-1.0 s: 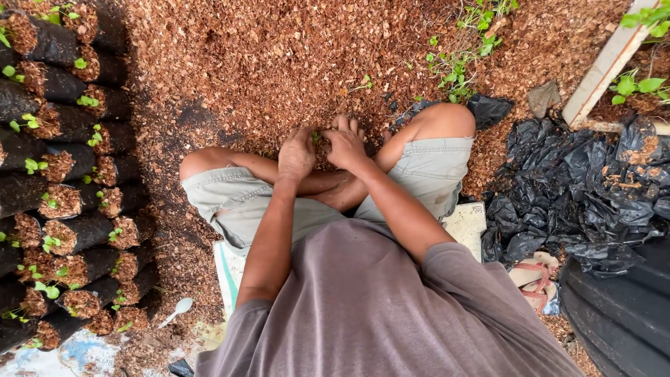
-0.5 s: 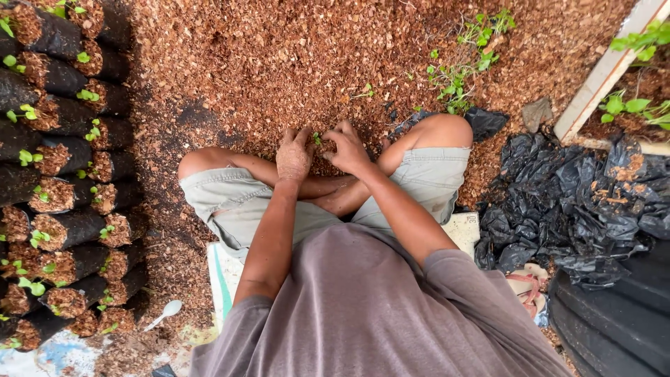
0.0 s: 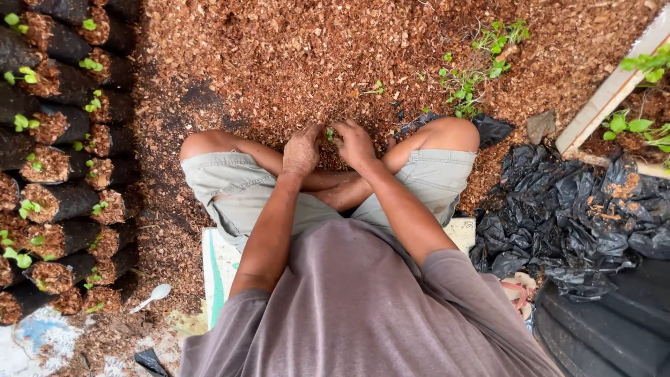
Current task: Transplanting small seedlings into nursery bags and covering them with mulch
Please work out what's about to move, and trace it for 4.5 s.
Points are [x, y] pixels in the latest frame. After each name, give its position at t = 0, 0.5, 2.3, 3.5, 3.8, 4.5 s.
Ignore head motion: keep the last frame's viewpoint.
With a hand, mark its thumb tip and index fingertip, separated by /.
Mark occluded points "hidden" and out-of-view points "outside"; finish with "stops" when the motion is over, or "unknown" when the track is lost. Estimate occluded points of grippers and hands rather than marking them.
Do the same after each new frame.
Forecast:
black nursery bag with seedling and mulch: [330, 143] [340, 144] [50, 295] hidden hidden hidden
left hand: [319, 139]/[324, 125] [335, 138]/[338, 115] [79, 280]/[14, 305] [343, 120]/[340, 117] [315, 150]/[308, 154] [198, 230]/[151, 215]
right hand: [335, 140]/[332, 123] [345, 117]/[353, 111] [495, 146]/[497, 154] [466, 250]/[485, 244] [460, 254]/[488, 249] [456, 246]/[480, 236]

